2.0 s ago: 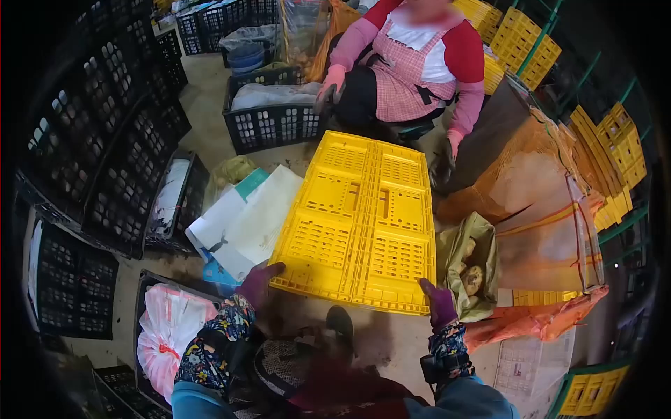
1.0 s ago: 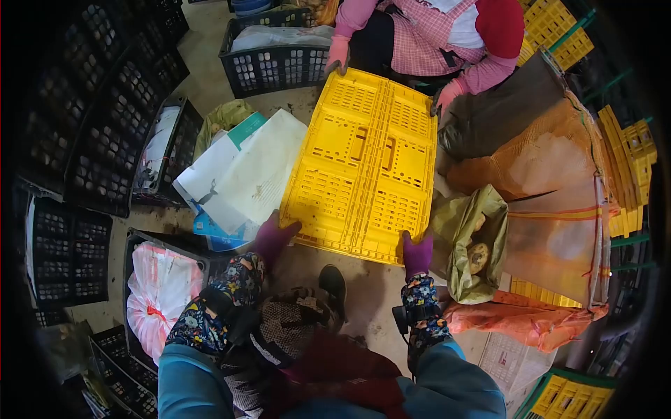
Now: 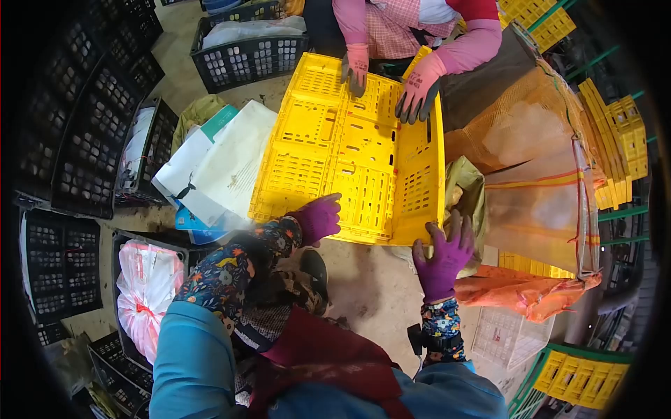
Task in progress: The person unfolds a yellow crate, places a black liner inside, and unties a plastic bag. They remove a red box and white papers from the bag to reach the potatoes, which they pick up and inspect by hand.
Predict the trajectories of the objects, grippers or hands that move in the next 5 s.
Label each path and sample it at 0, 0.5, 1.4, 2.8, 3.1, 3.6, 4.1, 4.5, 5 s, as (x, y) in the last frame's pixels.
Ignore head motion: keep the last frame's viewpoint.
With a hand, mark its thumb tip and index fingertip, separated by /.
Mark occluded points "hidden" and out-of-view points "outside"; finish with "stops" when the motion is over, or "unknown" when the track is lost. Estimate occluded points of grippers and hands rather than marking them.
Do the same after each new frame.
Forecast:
yellow folding crate: (354, 155) (323, 155) (310, 149) (351, 133) (345, 157) stops
black crate liner: hidden hidden hidden (233, 103) (233, 103) (233, 103) (233, 103) (233, 103) (338, 105)
left hand: (318, 235)/(328, 228) (235, 212)/(232, 191) (230, 213)/(226, 184) (192, 204)/(184, 183) (185, 204)/(181, 182) (190, 209)/(189, 191) (195, 202)/(194, 184) (219, 190)/(213, 163) (290, 215)/(293, 189)
right hand: (424, 243)/(433, 227) (319, 157)/(332, 143) (338, 224)/(332, 214) (403, 201)/(414, 213) (417, 165)/(410, 159) (457, 76)/(466, 67) (322, 158)/(333, 163) (436, 198)/(426, 189) (404, 155)/(391, 135)

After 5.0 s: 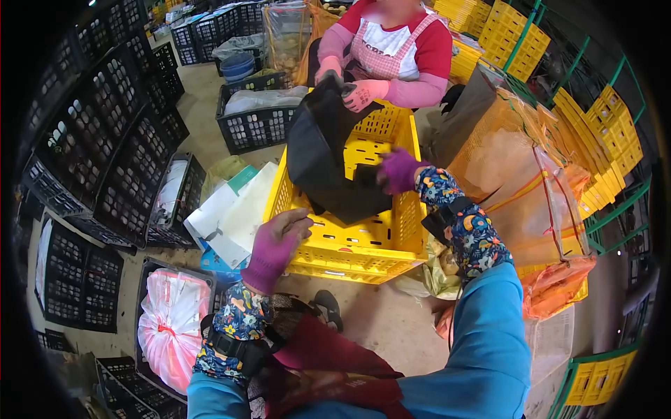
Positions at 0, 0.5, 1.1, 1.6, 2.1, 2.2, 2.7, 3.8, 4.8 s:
black crate liner: (330, 157) (334, 155) (339, 151) (347, 146) (346, 156) (341, 160) (349, 185) (349, 181) (347, 163)
left hand: (303, 228)/(304, 213) (335, 226)/(338, 230) (332, 196)/(335, 200) (334, 186)/(336, 190) (325, 206)/(315, 194) (297, 201)/(291, 195) (272, 234)/(269, 220) (325, 224)/(324, 217) (136, 369)/(135, 363)
right hand: (388, 193)/(376, 179) (358, 227)/(355, 224) (358, 211)/(356, 209) (376, 184)/(365, 183) (352, 198)/(350, 191) (376, 184)/(372, 177) (426, 264)/(432, 252) (357, 230)/(355, 224) (174, 335)/(173, 329)

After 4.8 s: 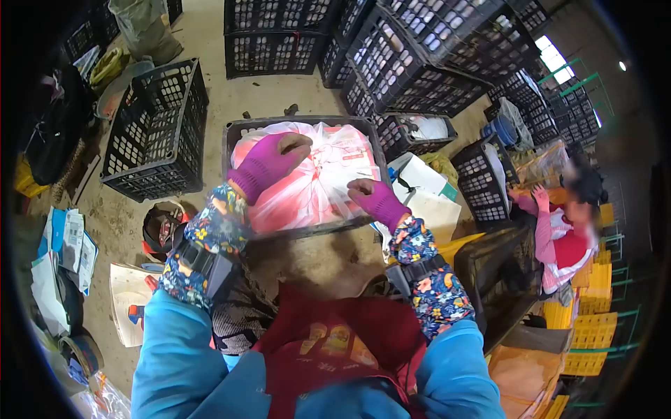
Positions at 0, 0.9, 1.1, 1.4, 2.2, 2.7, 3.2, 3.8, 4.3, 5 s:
translucent white plastic bag: (306, 178) (309, 179) (310, 173) (310, 170) (310, 162) (311, 168) (305, 167) (315, 167) stops
red tie string: (312, 159) (328, 162) (326, 155) (339, 148) (340, 129) (318, 101) (292, 107) (308, 122) (321, 120) (315, 116)
left hand: (304, 152)/(303, 146) (290, 164)/(287, 152) (315, 173)/(311, 157) (327, 163)/(315, 159) (337, 139)/(330, 129) (310, 55)/(318, 57) (293, 55)/(299, 43) (293, 111)/(297, 129) (301, 140)/(310, 129) (284, 96)/(287, 98)
right hand: (353, 194)/(351, 187) (333, 165)/(335, 163) (335, 164)/(336, 161) (356, 152)/(354, 150) (348, 121)/(355, 119) (330, 161)/(326, 121) (332, 141)/(331, 137) (389, 127)/(381, 126) (346, 115)/(340, 99) (339, 136)/(329, 140)

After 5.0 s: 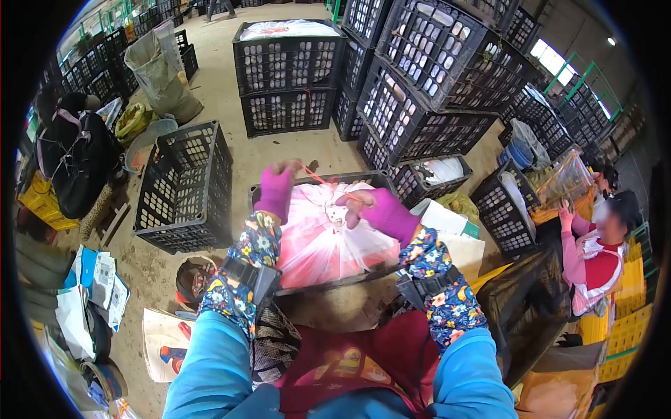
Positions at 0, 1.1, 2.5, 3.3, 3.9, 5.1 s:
red and white paper cover: hidden (327, 229) (327, 229) (327, 229) (328, 231) (524, 221)
left hand: (298, 167)/(302, 167) (271, 198)/(267, 193) (251, 223)/(248, 198) (257, 330)/(259, 304) (263, 208)/(269, 201) (285, 180)/(290, 177)
right hand: (349, 204)/(341, 207) (414, 232)/(418, 229) (423, 237)/(428, 217) (404, 280)/(404, 274) (365, 227)/(380, 201) (534, 210)/(537, 204)

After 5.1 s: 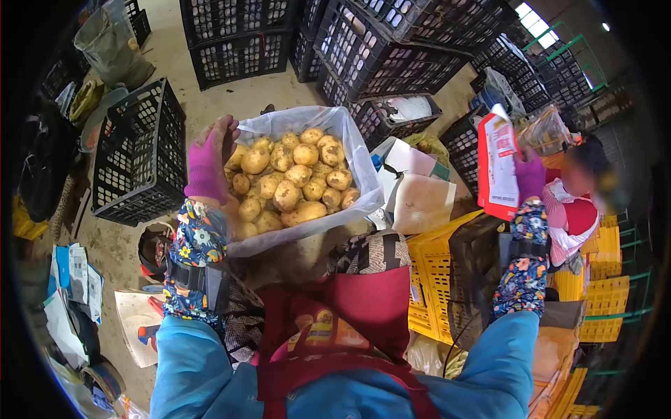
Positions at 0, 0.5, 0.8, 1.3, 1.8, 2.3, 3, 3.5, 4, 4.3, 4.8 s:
red and white paper cover: (499, 166) (418, 179) stops
black crate of potatoes: (297, 181) (297, 181) (297, 181) (297, 181) (297, 181) (297, 181) (288, 183) (296, 196) stops
yellow potato: (255, 160) (255, 160) (250, 159) (269, 138) (291, 142) (313, 138) (506, 300) (506, 300) hidden hidden hidden
yellow potato: (305, 155) (305, 155) (305, 155) (305, 155) (305, 155) (305, 155) (305, 155) (305, 155) (323, 181) (312, 165) (303, 171)
left hand: (220, 122)/(228, 119) (205, 107)/(215, 106) (206, 108)/(216, 106) (275, 147)/(271, 131) (296, 148)/(288, 126) (292, 128)/(299, 120) (294, 236)/(293, 231) (305, 258)/(305, 254) (303, 212)/(295, 188) (302, 172)/(289, 159) (303, 176)/(298, 152)
right hand: (512, 154)/(516, 148) (318, 157)/(317, 140) (256, 170)/(252, 149) (281, 152)/(289, 116) (320, 138)/(320, 130) (313, 161)/(325, 115) (396, 212)/(400, 184) (331, 246)/(330, 242) (325, 182)/(320, 169) (305, 182)/(313, 151) (313, 169)/(314, 154)

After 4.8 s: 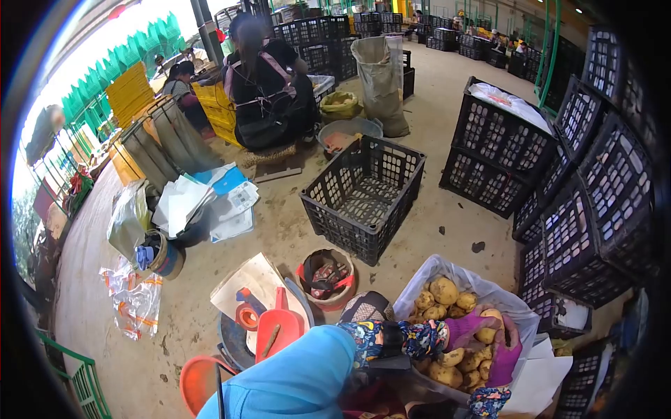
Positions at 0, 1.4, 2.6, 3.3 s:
yellow potato: hidden hidden (479, 322) (506, 330)
left hand: (494, 332)/(501, 311) (486, 307)/(484, 310) (483, 287)/(483, 285) (506, 328)/(511, 323)
right hand: (499, 330)/(505, 318) (489, 331)/(502, 314) (477, 331)/(495, 316) (503, 331)/(515, 320)

